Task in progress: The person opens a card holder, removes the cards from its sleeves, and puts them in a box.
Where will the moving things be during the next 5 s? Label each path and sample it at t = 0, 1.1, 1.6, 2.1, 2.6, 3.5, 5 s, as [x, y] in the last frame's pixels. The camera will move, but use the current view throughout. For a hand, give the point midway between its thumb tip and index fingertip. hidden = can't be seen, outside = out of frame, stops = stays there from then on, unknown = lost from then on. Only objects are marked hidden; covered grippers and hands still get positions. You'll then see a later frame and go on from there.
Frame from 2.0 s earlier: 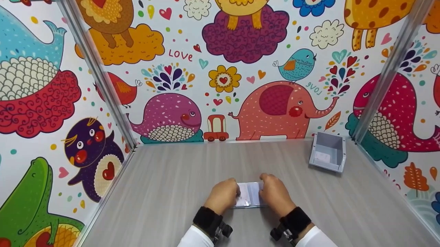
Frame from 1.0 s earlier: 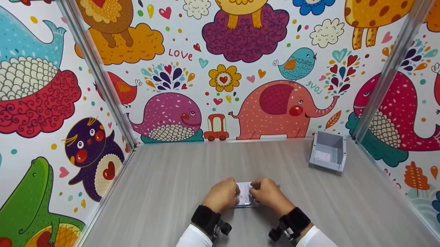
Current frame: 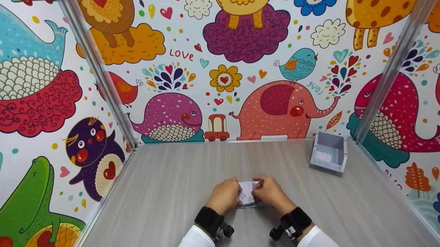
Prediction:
pale pink printed card: [246, 192] [246, 192] [248, 191] [256, 185] [266, 169] [323, 142] [320, 152]
right hand: [253, 190] [251, 196] [255, 193] [261, 188] [271, 171] [327, 144] [321, 161]

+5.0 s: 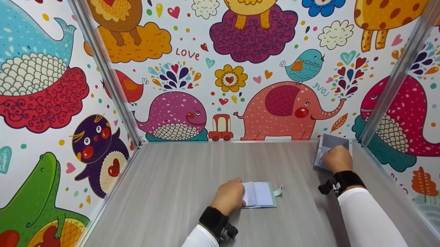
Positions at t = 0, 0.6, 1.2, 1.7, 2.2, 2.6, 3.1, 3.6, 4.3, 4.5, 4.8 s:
right hand: [325, 163] [313, 150] [273, 164] [258, 185] [262, 196] [263, 197] [263, 197] [262, 196] [249, 199] stops

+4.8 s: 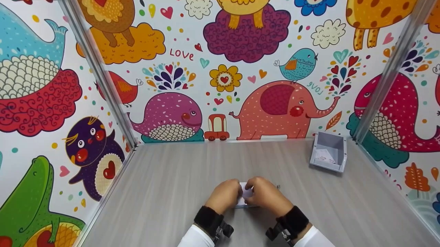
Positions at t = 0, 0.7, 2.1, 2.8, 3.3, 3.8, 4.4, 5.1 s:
mint green card holder with clear sleeves: [247, 195] [251, 195] [250, 196] [250, 198] stops
pale pink printed card: hidden [243, 194] [242, 193] [244, 193] [245, 192] [246, 191] [245, 191] [254, 188]
right hand: [247, 199] [256, 189] [250, 190] [251, 192] [252, 191] [252, 190] [249, 194] [259, 189]

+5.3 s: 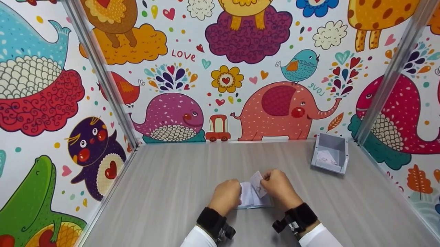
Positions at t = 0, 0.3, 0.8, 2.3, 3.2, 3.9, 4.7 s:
pale pink printed card: [258, 185] [263, 178] [284, 160] [323, 150] [320, 153] [327, 158] [327, 158]
right hand: [263, 186] [268, 180] [288, 163] [323, 158] [319, 163] [299, 154] [256, 187]

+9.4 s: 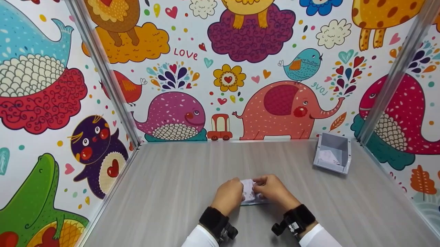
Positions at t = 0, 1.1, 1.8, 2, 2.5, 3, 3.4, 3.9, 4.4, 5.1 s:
pale pink printed card: [248, 190] [249, 189] [258, 183] [264, 175] [295, 154] [328, 148] [327, 154] [325, 157] stops
right hand: [253, 189] [253, 191] [263, 184] [271, 176] [301, 157] [335, 152] [335, 160] [330, 166] [322, 158] [275, 168]

